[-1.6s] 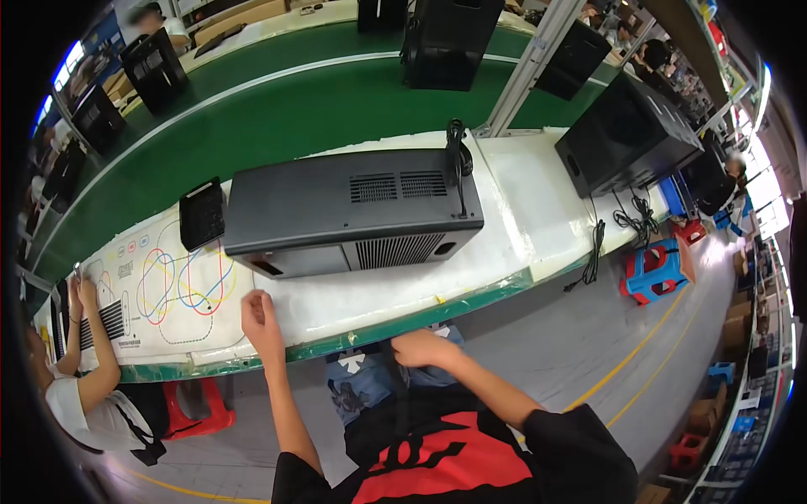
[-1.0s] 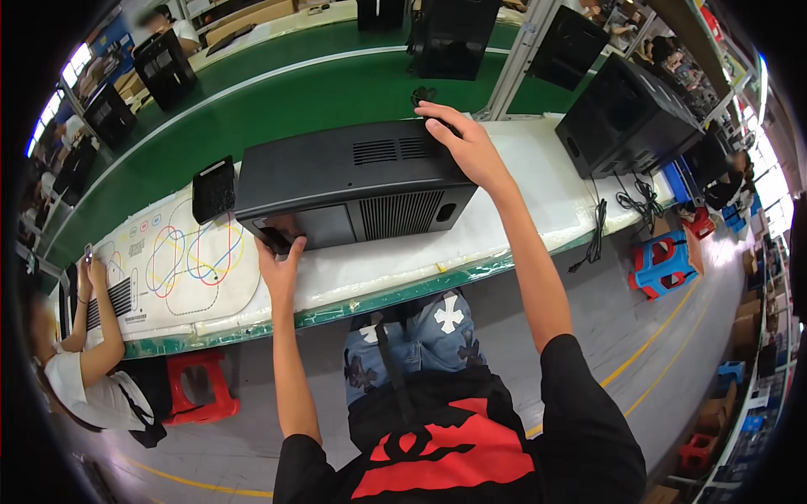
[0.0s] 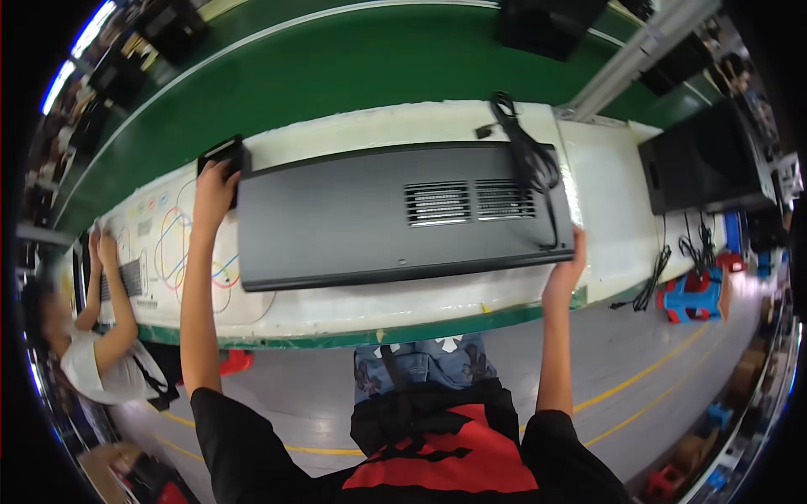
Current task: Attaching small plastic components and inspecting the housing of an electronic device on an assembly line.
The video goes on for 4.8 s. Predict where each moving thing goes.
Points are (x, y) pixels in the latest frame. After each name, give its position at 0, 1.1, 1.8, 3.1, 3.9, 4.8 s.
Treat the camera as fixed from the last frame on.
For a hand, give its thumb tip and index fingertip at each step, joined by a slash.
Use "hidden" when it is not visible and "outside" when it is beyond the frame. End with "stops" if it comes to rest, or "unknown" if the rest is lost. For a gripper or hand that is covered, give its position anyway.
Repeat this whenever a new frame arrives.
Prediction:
left hand: (235, 173)/(228, 162) (235, 158)/(230, 151) (341, 468)/(349, 432) (456, 346)/(449, 338) (432, 327)/(434, 319) (428, 333)/(428, 329)
right hand: (567, 231)/(566, 223) (581, 269)/(585, 261) (408, 446)/(409, 467) (583, 248)/(612, 244) (577, 259)/(585, 268) (580, 260)/(590, 272)

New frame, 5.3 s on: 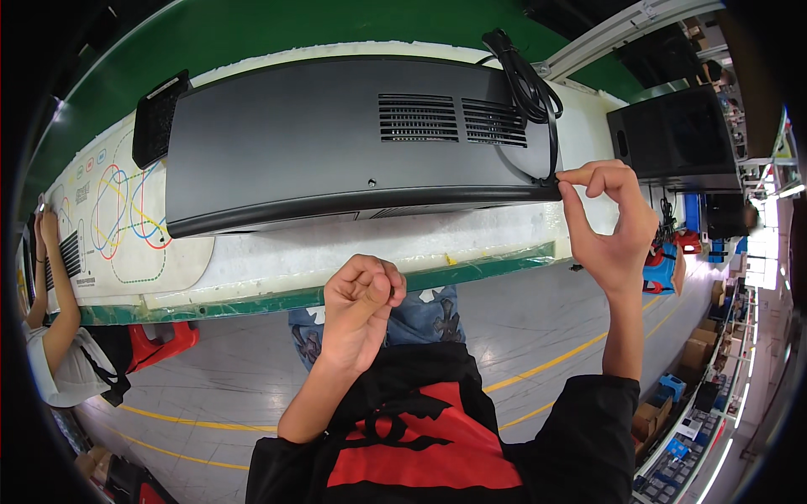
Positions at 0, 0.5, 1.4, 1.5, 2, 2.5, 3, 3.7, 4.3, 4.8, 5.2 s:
small black plastic plugs: hidden hidden (411, 284) (415, 286) (424, 291) (420, 280) (401, 290) (369, 307) (375, 305) hidden hidden
left hand: (381, 278)/(382, 274) (375, 275)/(376, 272) (394, 281)/(396, 268) (397, 282)/(401, 268) (413, 290)/(400, 271) (415, 282)/(394, 267) (389, 289)/(374, 282) (353, 312)/(358, 279) (359, 300)/(374, 273) (333, 265)/(363, 260) (305, 284)/(333, 287)
right hand: (576, 186)/(598, 192) (574, 182)/(581, 173) (561, 179)/(580, 172) (559, 176)/(582, 174) (441, 297)/(463, 310) (461, 276)/(492, 292) (556, 181)/(556, 187) (535, 195)/(557, 225) (400, 312)/(434, 340) (414, 205)/(465, 212) (405, 173)/(438, 150)

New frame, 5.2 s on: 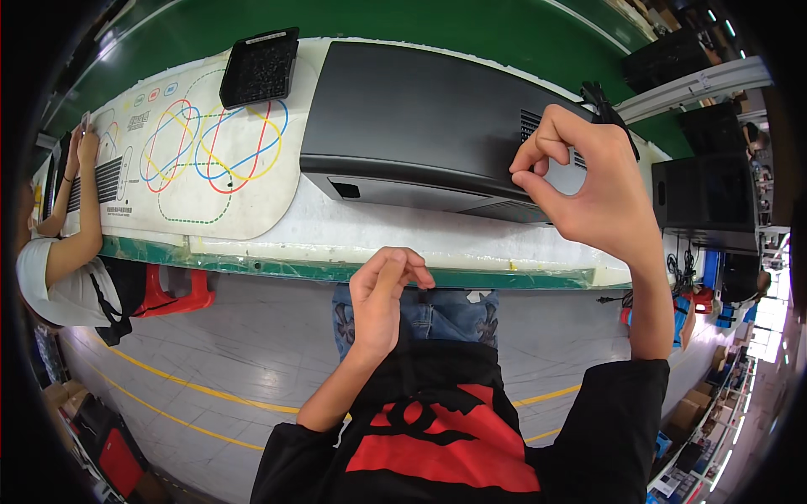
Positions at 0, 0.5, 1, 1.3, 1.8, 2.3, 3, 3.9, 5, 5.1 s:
black vented device housing with power cord: (460, 130) (460, 130) (460, 130) (466, 140) (493, 127) (490, 142) stops
left hand: (398, 255)/(422, 263) (347, 252)/(373, 258) (278, 181)/(299, 165) (293, 189)/(318, 163) (354, 112)/(333, 81) (261, 64)/(250, 60) (255, 65)/(256, 57) (393, 210)/(408, 192) (525, 161)/(538, 147) (516, 160)/(525, 146)
right hand: (536, 175)/(576, 165) (533, 163)/(536, 143) (523, 166)/(532, 123) (612, 223)/(605, 211) (646, 188)/(619, 180) (645, 211)/(629, 193) (633, 272)/(627, 265) (550, 284)/(578, 269) (638, 151)/(657, 156) (638, 149)/(658, 151)

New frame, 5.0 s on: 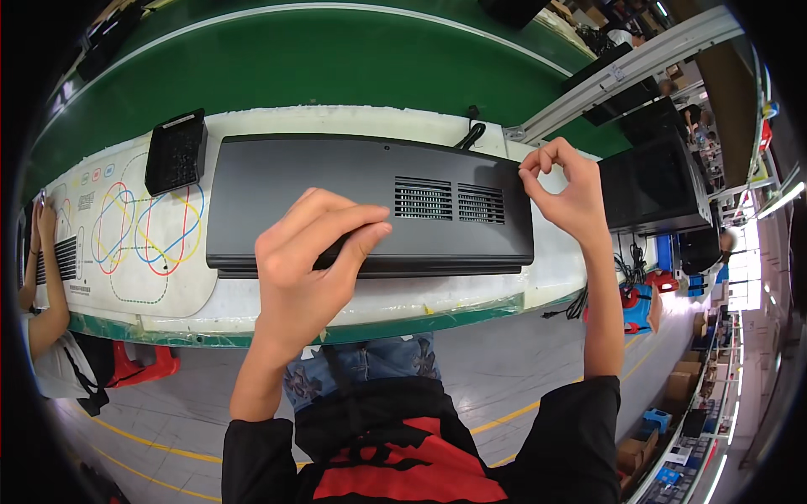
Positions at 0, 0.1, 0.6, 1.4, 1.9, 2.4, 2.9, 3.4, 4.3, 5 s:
black vented device housing with power cord: (372, 202) (372, 202) (372, 202) (372, 202) (372, 202) (372, 202) (372, 202) (372, 202) (368, 203) (422, 43)
small black plastic plugs: hidden hidden hidden (386, 302) (401, 274) hidden hidden hidden hidden hidden
left hand: (379, 231)/(383, 218) (373, 230)/(375, 217) (369, 233)/(370, 212) (376, 306)/(393, 287) (397, 270)/(411, 253) (334, 222)/(333, 214) (328, 217)/(326, 214) (324, 218)/(323, 216) (270, 267)/(235, 235) (338, 165)/(347, 179)
right hand: (535, 173)/(555, 173) (533, 172)/(554, 168) (529, 166)/(524, 144) (419, 305)/(434, 317) (417, 261)/(441, 291) (398, 146)/(419, 135) (395, 144)/(390, 118) (391, 150)/(381, 120) (477, 225)/(469, 182) outside

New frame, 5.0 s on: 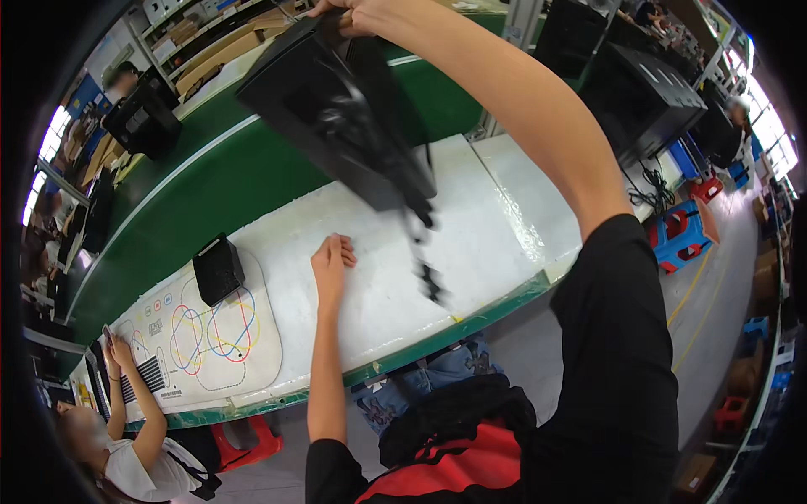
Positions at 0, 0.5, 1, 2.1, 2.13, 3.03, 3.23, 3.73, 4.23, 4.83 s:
black vented device housing with power cord: (343, 113) (369, 58) (398, 38) stops
black vented device housing with power cord: (633, 107) (633, 107) (633, 107) (564, 161) (555, 157) (379, 255) (371, 258) stops
left hand: (335, 235)/(350, 242) (336, 241)/(344, 252) (338, 207)/(354, 214) (589, 116)/(581, 115) (582, 115)/(575, 114) (303, 340)/(311, 330) (306, 339)/(311, 331) (298, 341)/(300, 330) (296, 333)/(301, 325) (286, 343)/(297, 333)
right hand: (313, 12)/(312, 12) outside/(376, 12) (429, 117)/(423, 111) (558, 276)/(522, 269) (559, 275)/(527, 268) (467, 159)/(494, 177) (461, 185)/(461, 163) (318, 458)/(290, 439) (448, 434)/(432, 425) (450, 276)/(470, 257)

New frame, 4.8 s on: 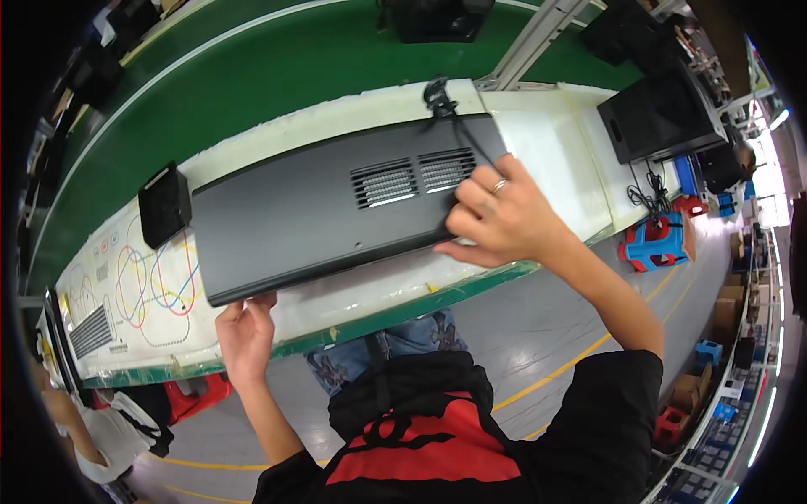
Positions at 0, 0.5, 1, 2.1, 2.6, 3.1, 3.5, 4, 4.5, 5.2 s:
black vented device housing with power cord: (351, 208) (315, 203) (322, 203) (331, 198) stops
small black plastic plugs: hidden hidden hidden hidden (127, 232) (307, 323) (354, 311) (368, 309) (409, 295) (384, 295)
left hand: (235, 294)/(249, 283) (214, 299)/(231, 292) (177, 208)/(171, 194) (165, 191)/(161, 180) (119, 234)/(125, 212) (297, 324)/(291, 299) (348, 316)/(335, 292) (367, 319)/(354, 295) (414, 303)/(406, 285) (385, 302)/(383, 285)
right hand: (444, 243)/(476, 225) (421, 237)/(440, 221) (492, 224)/(495, 209) (569, 245)/(566, 237) (527, 286)/(530, 278) (324, 329)/(334, 340) (370, 311)/(393, 308) (384, 314)/(405, 320) (492, 239)/(523, 250) (506, 205)/(532, 220)

